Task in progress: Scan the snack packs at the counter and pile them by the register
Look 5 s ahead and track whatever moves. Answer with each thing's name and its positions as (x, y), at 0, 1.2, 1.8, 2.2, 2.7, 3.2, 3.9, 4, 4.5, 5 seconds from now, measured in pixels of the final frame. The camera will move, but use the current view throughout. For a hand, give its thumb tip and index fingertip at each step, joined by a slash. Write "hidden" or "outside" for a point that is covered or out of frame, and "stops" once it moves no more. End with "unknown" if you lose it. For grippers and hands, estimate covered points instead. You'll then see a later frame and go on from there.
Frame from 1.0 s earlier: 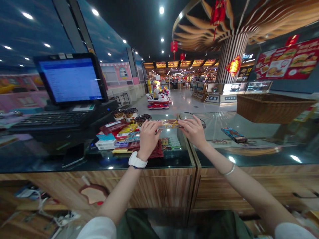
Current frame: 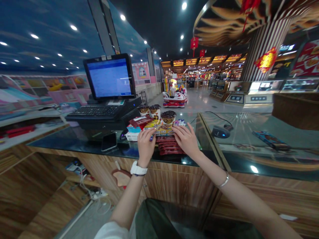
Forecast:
blue snack pack: (271, 140) (271, 140) (271, 140) (271, 140) (275, 130) (270, 135) (285, 128) (284, 125) (246, 112) (226, 109)
left hand: (154, 135)/(157, 130) (204, 137)/(209, 130) (247, 140)/(256, 134) (244, 141)/(252, 133) (245, 141)/(251, 132) (244, 141)/(251, 132) (240, 128)/(250, 125) (239, 126)/(249, 123) (216, 117)/(223, 112) (205, 114)/(209, 109)
right hand: (175, 134)/(170, 129) (210, 136)/(208, 125) (257, 138)/(258, 127) (263, 139)/(267, 128) (259, 140)/(261, 135) (256, 143)/(259, 137) (259, 138)/(262, 128) (258, 136)/(261, 125) (232, 121)/(231, 112) (219, 119)/(218, 110)

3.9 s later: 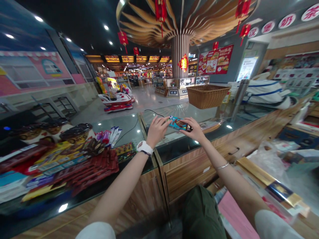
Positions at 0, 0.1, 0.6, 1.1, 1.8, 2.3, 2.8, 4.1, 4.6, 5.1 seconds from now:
blue snack pack: (179, 124) (178, 122) (154, 116) (139, 116) (141, 118) (139, 117) (138, 117) (129, 116) stops
black handheld barcode scanner: (152, 132) (152, 132) (152, 132) (152, 132) (152, 132) (152, 132) (154, 131) (150, 120) stops
left hand: (167, 127)/(173, 122) (165, 125)/(171, 120) (144, 122)/(149, 115) (133, 122)/(136, 115) (139, 123)/(139, 118) (135, 123)/(135, 117) (135, 122)/(134, 117) (129, 124)/(129, 121) stops
right hand: (180, 131)/(180, 121) (178, 129)/(178, 119) (159, 122)/(156, 114) (149, 123)/(145, 114) (154, 119)/(151, 115) (168, 120)/(162, 110) (163, 130)/(153, 129) (157, 126)/(155, 123) stops

